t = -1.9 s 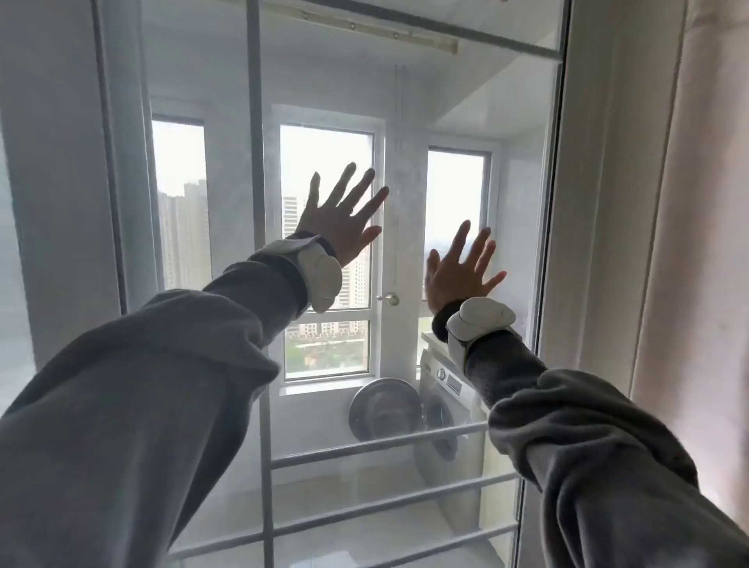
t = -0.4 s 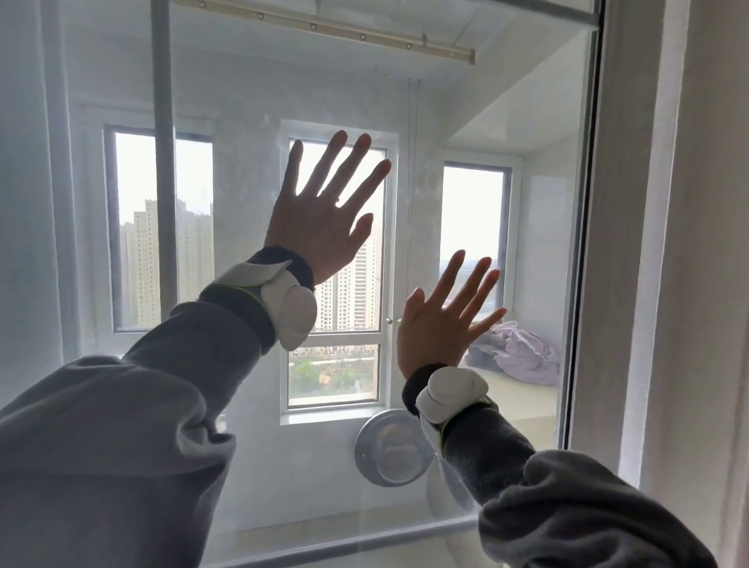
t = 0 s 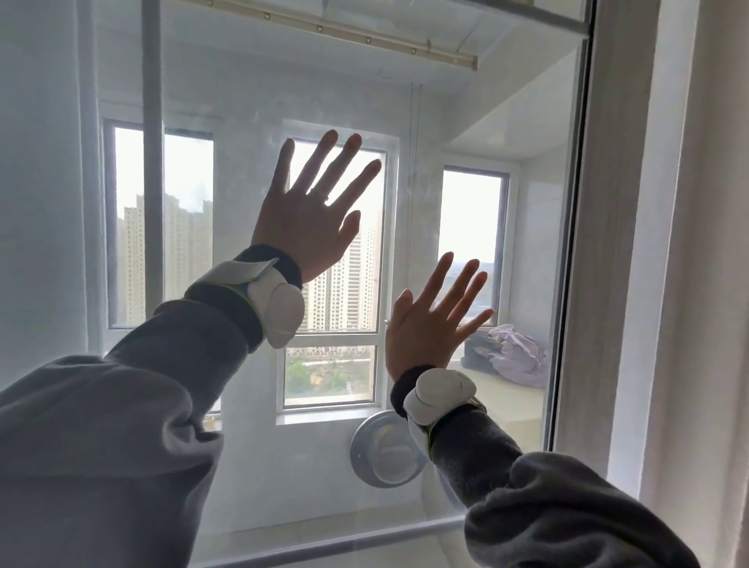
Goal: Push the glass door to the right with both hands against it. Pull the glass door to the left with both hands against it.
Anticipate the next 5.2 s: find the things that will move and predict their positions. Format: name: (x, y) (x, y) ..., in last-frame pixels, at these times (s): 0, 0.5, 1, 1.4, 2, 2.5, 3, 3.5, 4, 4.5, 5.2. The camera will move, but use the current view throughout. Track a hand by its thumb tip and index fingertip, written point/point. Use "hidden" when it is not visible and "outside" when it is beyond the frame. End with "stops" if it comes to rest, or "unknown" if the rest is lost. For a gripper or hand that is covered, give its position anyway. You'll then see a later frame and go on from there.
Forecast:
sliding glass door with grey frame: (316, 316) (255, 320) (172, 322) (100, 320) outside outside outside outside outside outside outside
left hand: (360, 207)/(372, 152) (294, 200)/(308, 148) (205, 192)/(225, 139) (128, 185)/(153, 131) outside/(30, 114) outside outside outside outside outside outside
right hand: (411, 279)/(452, 253) (353, 291)/(396, 259) (287, 295)/(329, 257) (225, 294)/(267, 255) (129, 299)/(173, 253) (25, 297)/(81, 251) outside/(2, 246) outside outside outside outside

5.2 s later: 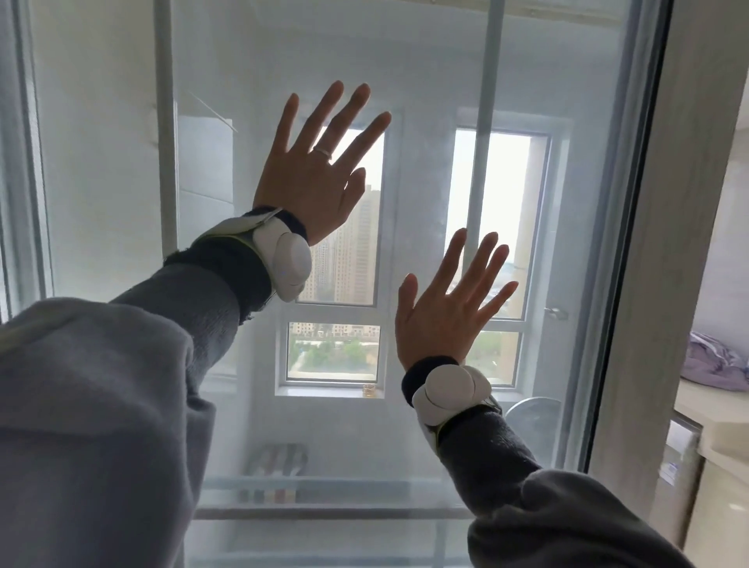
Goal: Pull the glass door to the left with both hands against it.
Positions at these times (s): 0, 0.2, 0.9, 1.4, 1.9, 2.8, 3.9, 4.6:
sliding glass door with grey frame: (339, 293) (329, 291) (320, 297) (333, 295) (368, 295) (443, 297) (545, 299) (630, 310)
left hand: (363, 163)/(381, 107) (354, 163)/(373, 106) (356, 167)/(371, 106) (369, 165)/(385, 104) (405, 167)/(420, 105) (485, 174)/(503, 115) (600, 182)/(625, 128) (707, 197)/(721, 140)
right hand: (416, 269)/(465, 233) (412, 268)/(459, 232) (415, 268)/(459, 234) (428, 268)/(469, 230) (463, 270)/(499, 233) (539, 275)/(572, 240) (650, 284)/(676, 250) outside

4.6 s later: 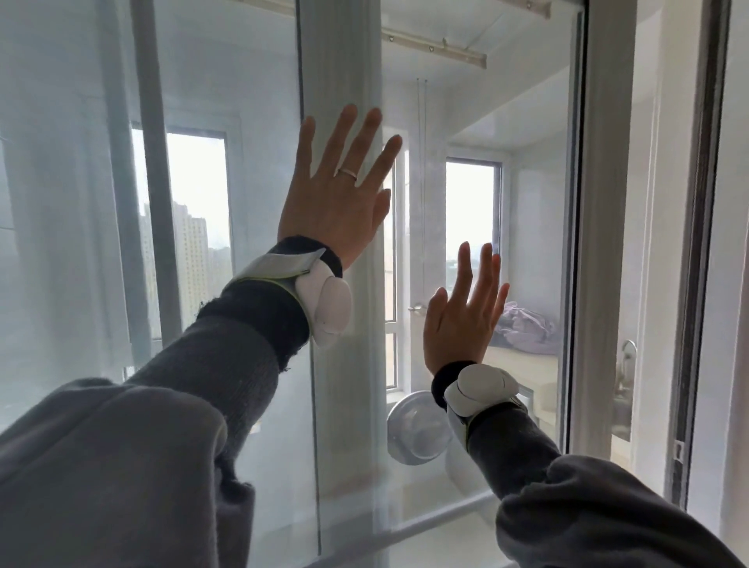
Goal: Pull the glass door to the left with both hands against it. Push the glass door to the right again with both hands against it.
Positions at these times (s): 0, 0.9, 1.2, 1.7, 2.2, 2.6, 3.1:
sliding glass door with grey frame: (351, 316) (438, 307) (461, 304) (495, 303) (525, 296) (536, 293) (566, 290)
left hand: (390, 189)/(391, 129) (489, 196)/(484, 141) (519, 198)/(511, 143) (539, 200)/(541, 151) (572, 201)/(568, 154) (581, 201)/(581, 156) (628, 200)/(609, 155)
right hand: (449, 277)/(466, 245) (532, 275)/(535, 246) (552, 272)/(552, 245) (582, 270)/(578, 246) (605, 269)/(602, 244) (622, 268)/(614, 244) (638, 266)/(632, 243)

